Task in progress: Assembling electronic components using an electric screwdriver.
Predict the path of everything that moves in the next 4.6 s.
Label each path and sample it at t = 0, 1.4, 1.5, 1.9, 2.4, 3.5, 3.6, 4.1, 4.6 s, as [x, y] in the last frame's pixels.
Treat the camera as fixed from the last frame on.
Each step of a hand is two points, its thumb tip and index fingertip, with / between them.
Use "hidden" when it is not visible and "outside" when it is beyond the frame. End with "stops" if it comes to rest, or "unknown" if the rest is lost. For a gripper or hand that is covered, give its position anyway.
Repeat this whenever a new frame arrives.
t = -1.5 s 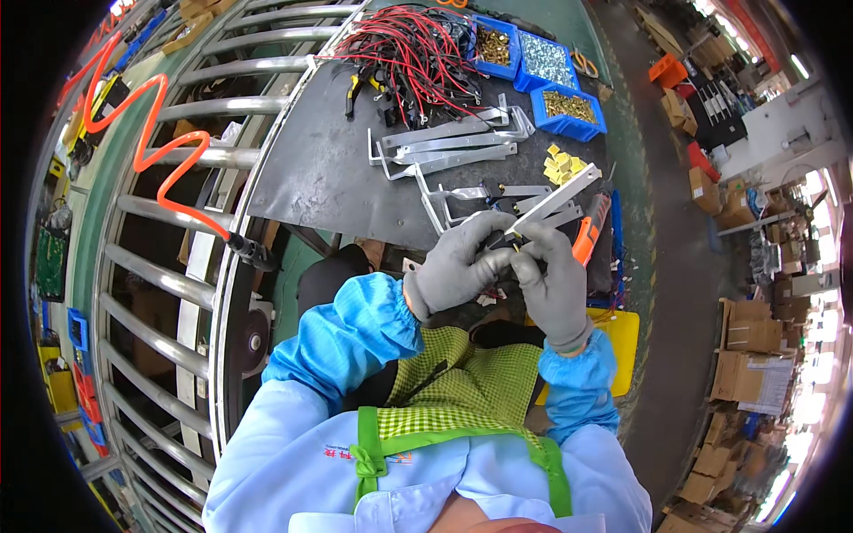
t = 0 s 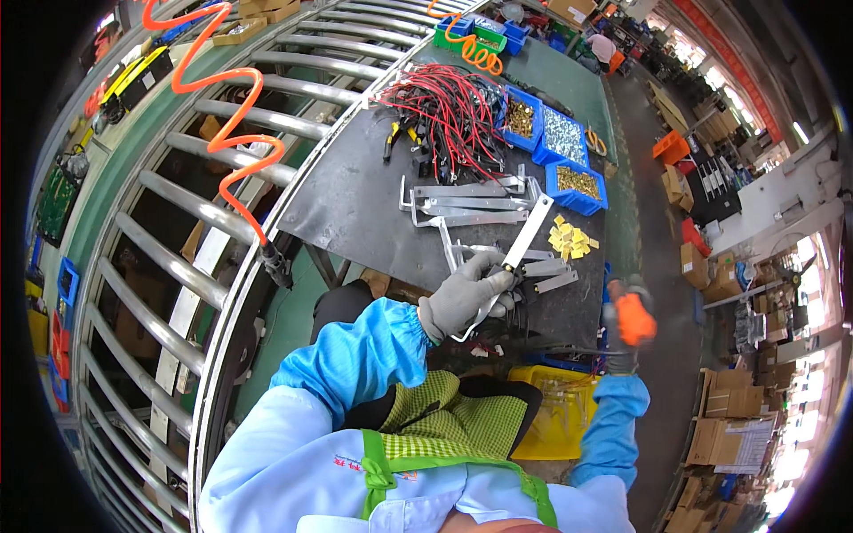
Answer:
orange electric screwdriver: [632, 314] [613, 376] [615, 374] [614, 369] [592, 349] [586, 306] stops
metal bracket with black switch: [514, 256] [520, 287] [520, 287] [524, 290] [527, 246] [524, 252] [529, 252] hidden hidden
bunch of wired metal brackets: [528, 270] [528, 270] [528, 270] [528, 270] [528, 270] [528, 270] [518, 277] [529, 297] [630, 396]
left hand: [509, 276]/[510, 267] [521, 304]/[518, 292] [520, 305]/[519, 293] [523, 307]/[520, 296] [519, 277]/[524, 240] [514, 300]/[530, 237] [519, 300]/[534, 237] [527, 267]/[512, 210] [509, 247]/[504, 219]
right hand: [609, 302]/[613, 291] [592, 430]/[636, 325] [597, 427]/[642, 324] [601, 410]/[611, 322] [598, 342]/[589, 312] [475, 334]/[475, 328] [472, 342]/[474, 335] [592, 334]/[568, 346] [797, 416]/[787, 402]

